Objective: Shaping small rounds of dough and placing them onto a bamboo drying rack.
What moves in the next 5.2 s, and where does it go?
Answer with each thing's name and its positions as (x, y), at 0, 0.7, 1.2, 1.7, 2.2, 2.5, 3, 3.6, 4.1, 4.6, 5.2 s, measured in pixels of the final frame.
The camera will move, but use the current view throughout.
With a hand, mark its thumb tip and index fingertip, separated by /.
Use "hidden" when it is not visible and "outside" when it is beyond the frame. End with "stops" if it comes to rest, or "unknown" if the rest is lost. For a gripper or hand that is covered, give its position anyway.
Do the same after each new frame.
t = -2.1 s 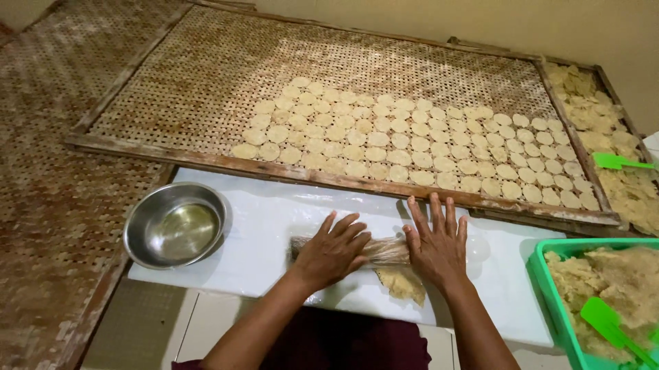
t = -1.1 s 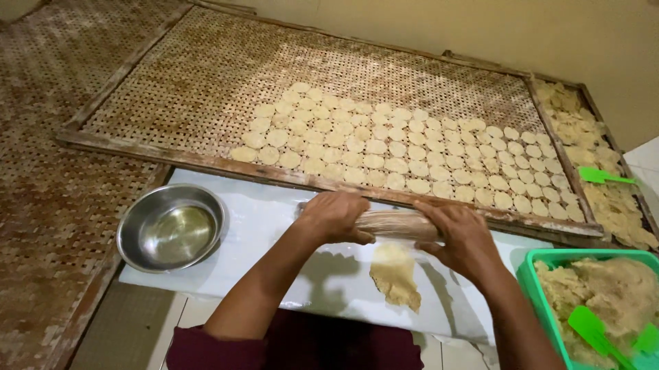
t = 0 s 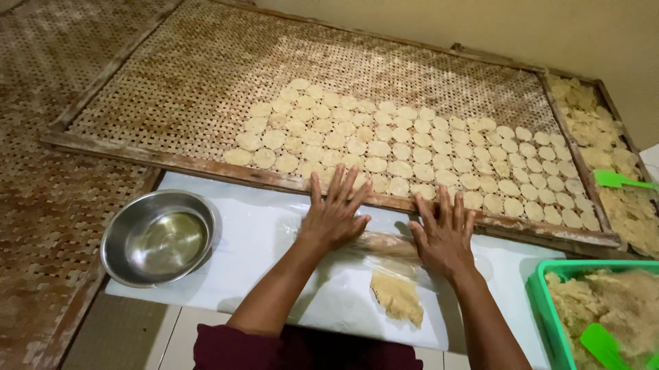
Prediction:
plastic-wrapped wooden rolling pin: (373, 244) (381, 242) (373, 270) (382, 245) (382, 262) (376, 270) (312, 244) (292, 261) stops
small clear plastic cup cutter: (480, 267) (480, 267) (480, 267) (480, 267) (480, 267) (480, 267) (480, 267) (382, 272) (378, 263) stops
left hand: (369, 218)/(367, 184) (360, 250)/(361, 226) (362, 282)/(365, 248) (377, 211)/(377, 179) (376, 243)/(378, 208) (377, 286)/(362, 244) (297, 269)/(283, 239) (320, 259)/(295, 229) (318, 253)/(296, 233) (318, 253)/(295, 241) (321, 254)/(297, 243)
right hand: (411, 221)/(419, 194) (420, 275)/(424, 239) (412, 295)/(417, 259) (421, 219)/(426, 193) (424, 247)/(429, 217) (425, 263)/(432, 231) (467, 267)/(467, 235) (394, 281)/(378, 249) (394, 277)/(377, 245) (388, 274)/(375, 242) (393, 278)/(373, 242)

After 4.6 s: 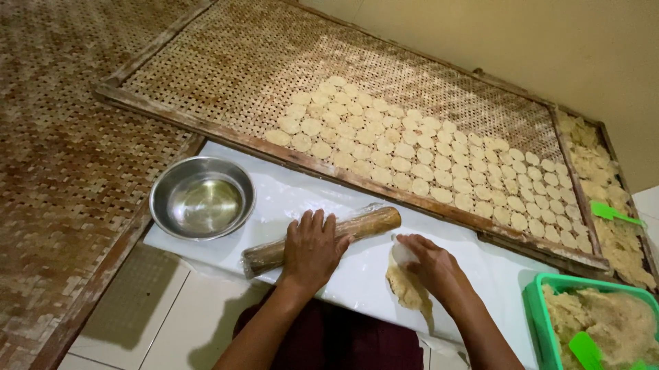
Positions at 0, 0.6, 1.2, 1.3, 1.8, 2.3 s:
small clear plastic cup cutter: (405, 253) (405, 256) (440, 246) (457, 259) (469, 269) (469, 269)
right hand: (407, 268)/(399, 236) (412, 272)/(398, 235) (445, 259)/(442, 231) (459, 271)/(455, 243) (407, 269)/(410, 260) (411, 260)/(405, 246)

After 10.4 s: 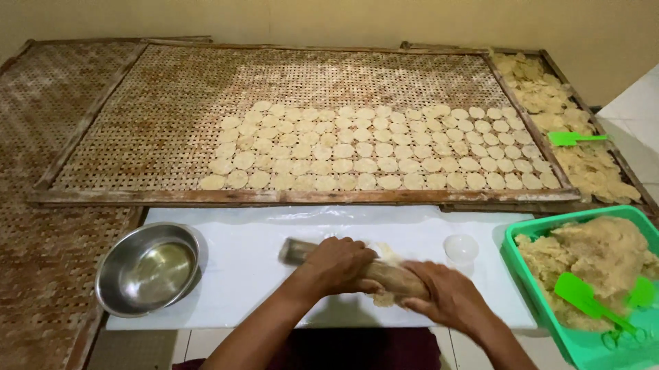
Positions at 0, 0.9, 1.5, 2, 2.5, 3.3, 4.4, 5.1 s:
plastic-wrapped wooden rolling pin: (360, 269) (369, 254) (373, 235) (366, 249) (369, 239) (365, 262) (291, 230) (268, 274)
left hand: (377, 288)/(362, 267) (376, 240)/(383, 204) (371, 197)/(383, 168) (372, 228)/(378, 196) (369, 190)/(379, 167) (374, 278)/(363, 250) (300, 253)/(278, 224) (286, 287)/(264, 270)
right hand: (405, 303)/(403, 266) (418, 255)/(419, 228) (419, 208)/(419, 185) (417, 234)/(419, 207) (412, 204)/(419, 180) (410, 246)/(417, 217) (472, 253)/(473, 227) (461, 247)/(457, 216)

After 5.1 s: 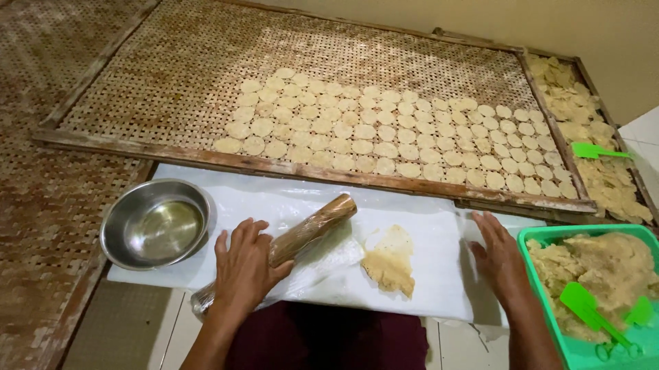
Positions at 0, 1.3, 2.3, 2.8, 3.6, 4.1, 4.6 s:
plastic-wrapped wooden rolling pin: (276, 253) (269, 260) (293, 250) (377, 251) (387, 230) (379, 248) (405, 180)
left hand: (293, 268)/(271, 249) (284, 278)/(256, 259) (307, 273)/(284, 250) (395, 274)/(371, 242) (390, 200)/(399, 172) (378, 257)/(369, 233) (396, 185)/(408, 166)
right hand: (473, 247)/(473, 215) (410, 234)/(404, 227) (424, 297)/(404, 274) (421, 288)/(416, 241) (429, 225)/(429, 200) (421, 280)/(416, 242) (474, 229)/(479, 171)

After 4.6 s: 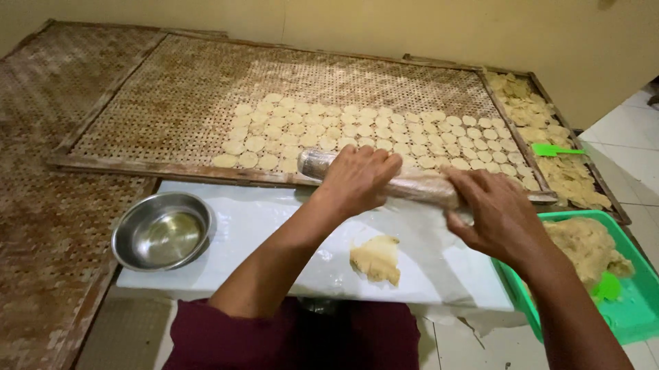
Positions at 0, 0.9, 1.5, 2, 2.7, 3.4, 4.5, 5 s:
plastic-wrapped wooden rolling pin: (386, 180) (340, 178) (331, 187) (324, 190) (331, 195) (358, 240) (369, 248) (340, 202)
left hand: (380, 186)/(389, 168) (331, 198)/(330, 171) (326, 205)/(316, 182) (318, 206)/(313, 184) (327, 213)/(318, 191) (351, 257)/(352, 238) (373, 259)/(372, 229) (342, 217)/(330, 193)
right hand: (448, 217)/(446, 166) (422, 246)/(407, 232) (405, 262)/(391, 258) (378, 243)/(370, 233) (420, 259)/(393, 252) (402, 253)/(404, 225) (436, 243)/(445, 212) (413, 285)/(388, 263)

